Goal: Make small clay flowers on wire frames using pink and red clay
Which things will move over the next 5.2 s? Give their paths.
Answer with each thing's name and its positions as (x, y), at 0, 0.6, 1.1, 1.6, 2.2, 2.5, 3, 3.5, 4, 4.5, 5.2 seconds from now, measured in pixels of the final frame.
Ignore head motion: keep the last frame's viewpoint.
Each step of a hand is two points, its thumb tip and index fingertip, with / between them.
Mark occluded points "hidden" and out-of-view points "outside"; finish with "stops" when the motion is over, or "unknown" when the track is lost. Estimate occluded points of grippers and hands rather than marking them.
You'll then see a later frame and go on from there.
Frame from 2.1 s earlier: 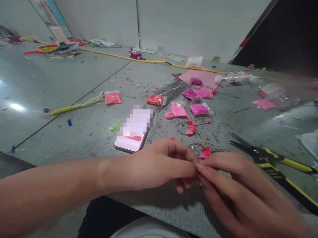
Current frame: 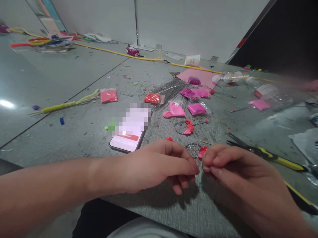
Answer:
small red clay flower bud: hidden hidden hidden hidden hidden hidden hidden (180, 177) (187, 172) (197, 165) (215, 192)
small red clay petal: hidden hidden hidden (200, 170) (199, 175) (197, 183) (207, 174) (228, 184) (226, 178) (253, 173) (221, 197)
left hand: (216, 178)/(195, 176) (217, 178)/(195, 176) (213, 186)/(199, 184) (218, 185)/(199, 180) (204, 181)/(198, 181) (197, 189)/(194, 187) (197, 165)/(195, 173) (177, 169)/(183, 170) (184, 179)/(184, 175) (201, 171)/(198, 169) (219, 208)/(216, 195)
right hand: (208, 166)/(215, 169) (213, 168)/(199, 157) (204, 181)/(198, 184) (205, 173)/(202, 175) (204, 174)/(199, 180) (200, 180)/(201, 184) (203, 172)/(207, 173) (216, 180)/(215, 176) (211, 172)/(216, 169) (242, 174)/(237, 172) (219, 193)/(223, 206)

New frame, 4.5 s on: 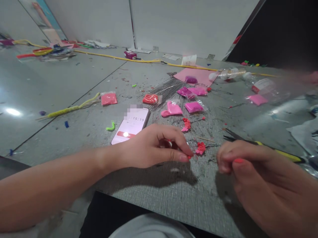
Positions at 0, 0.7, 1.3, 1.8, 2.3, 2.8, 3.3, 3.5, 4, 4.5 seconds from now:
red clay lump: (168, 137) (168, 137) (168, 137) (168, 137) (168, 137) (168, 137) (168, 138) (168, 138) (169, 139) (187, 141)
small red clay flower bud: (189, 157) (201, 177) (204, 179) (207, 179) (208, 186) (206, 186) (202, 174) (190, 170) (175, 165) (175, 165)
small red clay petal: (238, 161) (211, 183) (207, 180) hidden hidden hidden hidden hidden hidden hidden
left hand: (193, 162)/(191, 160) (206, 191)/(202, 179) (205, 191)/(210, 182) (209, 191)/(220, 186) (208, 198)/(232, 195) (202, 203)/(230, 192) (203, 187)/(211, 182) (185, 173)/(187, 175) (169, 145)/(175, 142) (186, 144)/(187, 140)
right hand: (230, 163)/(225, 161) (207, 179)/(213, 192) (204, 174)/(212, 190) (211, 177)/(213, 189) (204, 187)/(219, 204) (197, 184)/(210, 192) (206, 186)/(222, 201) (223, 175)/(226, 190) (217, 171)/(231, 196) (208, 156)/(202, 149)

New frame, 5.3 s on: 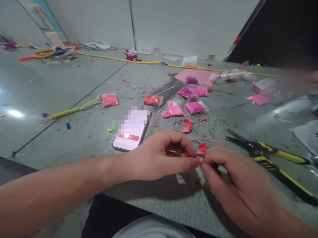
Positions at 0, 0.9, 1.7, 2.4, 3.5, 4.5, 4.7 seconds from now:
red clay lump: (198, 161) hidden (184, 142) (201, 163) (174, 142) (169, 136) (169, 136)
left hand: (203, 167)/(192, 159) (188, 146)/(188, 150) (188, 146)/(186, 144) (212, 172)/(195, 163) (174, 146)/(179, 144) (172, 138)/(175, 132) (178, 132)/(178, 128)
right hand: (207, 163)/(205, 173) (204, 165)/(202, 165) (208, 156)/(203, 154) (206, 166)/(201, 167) (205, 152)/(207, 150) (202, 153)/(202, 149) (206, 152)/(204, 148)

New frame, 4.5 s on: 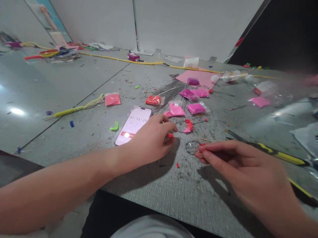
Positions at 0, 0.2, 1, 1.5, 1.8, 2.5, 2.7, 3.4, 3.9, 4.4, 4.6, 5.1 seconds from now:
small red clay flower bud: (178, 165) (178, 165) (178, 165) (178, 165) (178, 165) (178, 165) (182, 161) (198, 142) (212, 152) (212, 155) (212, 155) (216, 164)
small red clay petal: (201, 151) (201, 154) (198, 166) (197, 168) (204, 167) (218, 165) (210, 166) (218, 153) (213, 160) (214, 159) (214, 158) hidden
left hand: (174, 137)/(176, 132) (180, 131)/(179, 128) (201, 170)/(195, 167) (198, 170)/(195, 167) (194, 172)/(198, 176) (175, 158)/(182, 163) (176, 162)/(180, 167) (196, 145)/(198, 146) (210, 156)/(220, 154) (213, 160)/(227, 156) (212, 162)/(223, 156) (215, 177)/(231, 166)
right hand: (203, 152)/(203, 148) (207, 151)/(205, 147) (206, 171)/(194, 163) (202, 170)/(196, 164) (195, 168)/(199, 156) (206, 165)/(210, 159) (202, 166)/(205, 161) (215, 155)/(212, 153) (213, 165)/(203, 153) (214, 164)/(200, 155) (214, 166)/(201, 155) (213, 171)/(221, 187)

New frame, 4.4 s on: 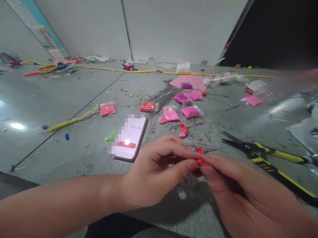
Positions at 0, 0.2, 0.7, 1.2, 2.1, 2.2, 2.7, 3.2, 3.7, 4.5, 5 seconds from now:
red clay lump: (165, 142) (165, 142) (165, 142) (165, 142) hidden hidden hidden (165, 143) (181, 144) (194, 171) (172, 147)
small red clay flower bud: (200, 162) (200, 162) (204, 171) (208, 186) (204, 188) (205, 188) (181, 179) (178, 175) stops
left hand: (199, 168)/(211, 163) (199, 170)/(207, 164) (203, 186)/(215, 173) (211, 202)/(233, 194) (210, 199)/(214, 194) (210, 201)/(213, 193) (180, 176)/(186, 180) (165, 146)/(174, 143) (181, 146)/(185, 140) (196, 172)/(198, 170) (169, 151)/(177, 149)
right hand: (204, 171)/(191, 161) (204, 173)/(192, 161) (203, 179)/(212, 195) (205, 193)/(221, 211) (204, 191)/(216, 202) (205, 189)/(217, 201) (215, 162)/(227, 178) (215, 161)/(231, 180) (203, 157)/(201, 153) (202, 167)/(201, 174) (199, 155)/(204, 151)

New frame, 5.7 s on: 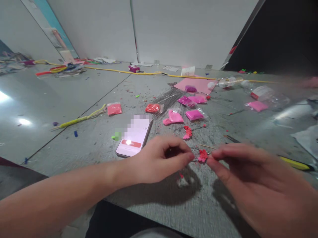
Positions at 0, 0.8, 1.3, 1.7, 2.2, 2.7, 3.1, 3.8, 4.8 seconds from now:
small red clay flower bud: (181, 176) hidden hidden hidden (182, 177) (194, 162) (207, 186) (208, 192) (211, 220)
small red clay petal: (210, 157) hidden hidden (208, 181) (207, 176) (218, 176) (210, 188) hidden hidden
left hand: (195, 155)/(190, 161) (203, 173)/(193, 181) (194, 177)/(195, 183) (193, 173)/(194, 178) (182, 178)/(184, 179) (199, 169)/(195, 164) (206, 210)/(212, 190) (206, 203)/(214, 198) outside/(222, 236)
right hand: (211, 161)/(217, 155) (205, 180)/(200, 180) (191, 176)/(196, 167) (203, 176)/(211, 179) (203, 174)/(211, 176) (213, 172)/(219, 176) (212, 183)/(216, 189) (212, 195)/(222, 208) unknown

